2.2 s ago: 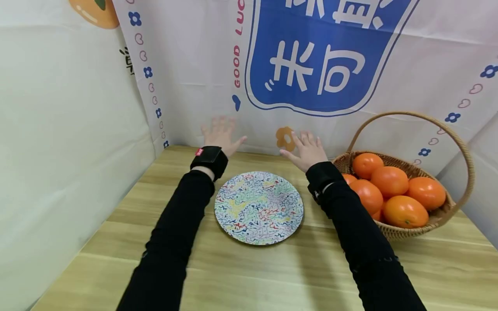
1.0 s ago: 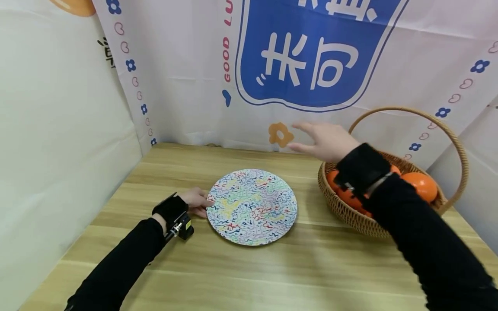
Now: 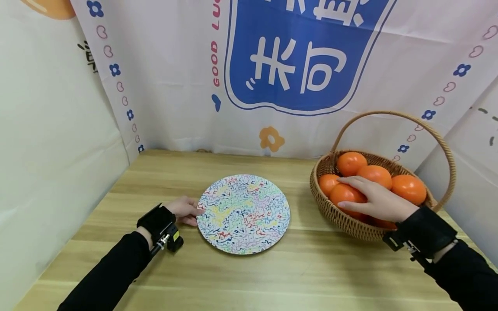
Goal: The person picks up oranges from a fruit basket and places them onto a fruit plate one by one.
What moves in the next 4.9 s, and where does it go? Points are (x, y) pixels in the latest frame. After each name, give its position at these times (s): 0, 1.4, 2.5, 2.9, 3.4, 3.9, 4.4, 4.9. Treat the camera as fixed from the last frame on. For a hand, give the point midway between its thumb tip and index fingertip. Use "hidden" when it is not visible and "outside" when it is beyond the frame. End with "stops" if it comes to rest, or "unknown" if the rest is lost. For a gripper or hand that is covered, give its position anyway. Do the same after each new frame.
orange with small stem mark: (348, 199) (351, 198) (219, 198) (210, 195) (209, 195) stops
right hand: (332, 192) (335, 188) (205, 199) (195, 196) (194, 196) (189, 199) (192, 201) (195, 191)

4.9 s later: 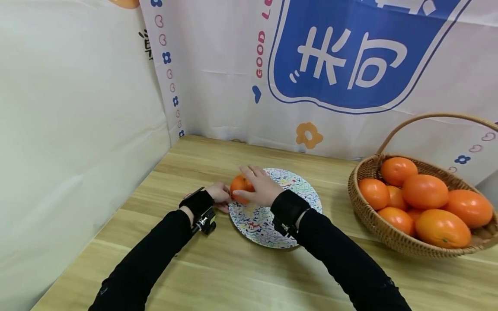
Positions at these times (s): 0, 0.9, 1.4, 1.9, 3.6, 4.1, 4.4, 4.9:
round orange: (425, 192) (425, 192) (425, 192) (425, 192) (416, 180) (372, 162) (324, 173) (271, 183)
right hand: (232, 179) (349, 152) (400, 155) (400, 167) (391, 174) (354, 163) (309, 173) (261, 185)

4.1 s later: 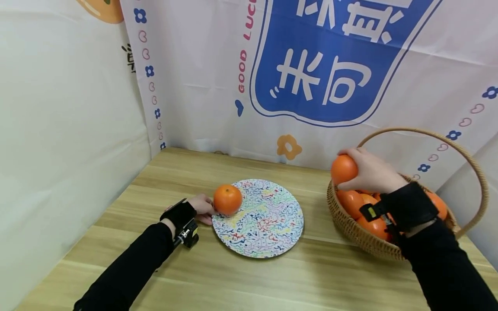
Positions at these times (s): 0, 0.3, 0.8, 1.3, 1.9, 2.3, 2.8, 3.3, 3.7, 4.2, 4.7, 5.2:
round orange: (345, 170) (304, 181) (255, 192) (251, 193) (251, 192) (252, 191) (257, 191) stops
right hand: (330, 171) (290, 181) (244, 194) (241, 194) (240, 192) (240, 189) (264, 165) (312, 154) (346, 160) (381, 175) (390, 203) (396, 223)

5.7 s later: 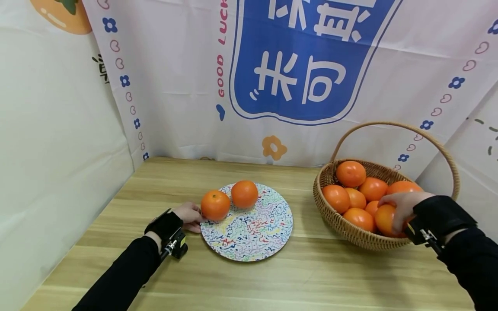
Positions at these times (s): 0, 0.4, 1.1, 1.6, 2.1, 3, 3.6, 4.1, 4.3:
yellowish orange: (391, 220) (391, 222) (383, 199) (345, 170) (278, 188) (261, 190) (260, 189) (267, 192) (267, 192)
right hand: (364, 203) (360, 196) (371, 202) (332, 174) (269, 189) (251, 190) (245, 187) (250, 166) (256, 153)

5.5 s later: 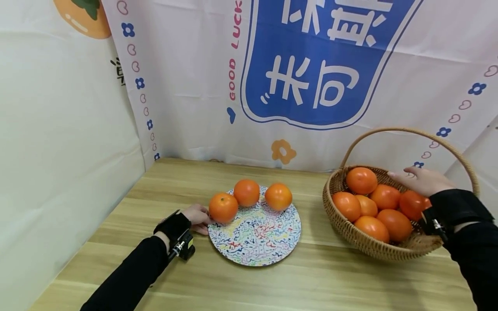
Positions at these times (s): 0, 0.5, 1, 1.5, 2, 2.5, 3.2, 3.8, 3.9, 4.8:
large orange: (416, 205) (414, 204) (412, 203) (410, 202) (410, 201) (396, 191) (302, 194) (240, 229) (236, 231) (230, 235)

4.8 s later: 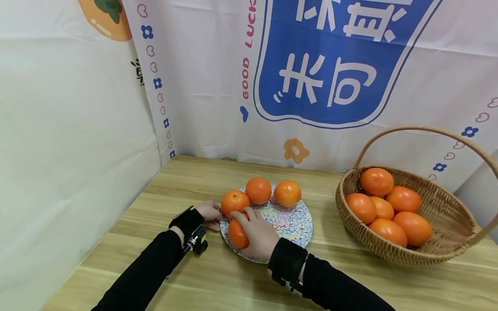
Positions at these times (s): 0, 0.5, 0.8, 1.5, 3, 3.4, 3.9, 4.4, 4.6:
glossy orange: (360, 208) (360, 208) (360, 208) (360, 208) (351, 212) (357, 209) (360, 201) (359, 173) (332, 175)
right hand: (228, 232) (229, 216) (254, 182) (345, 154) (340, 215) (343, 212) (347, 205) (344, 174) (319, 175)

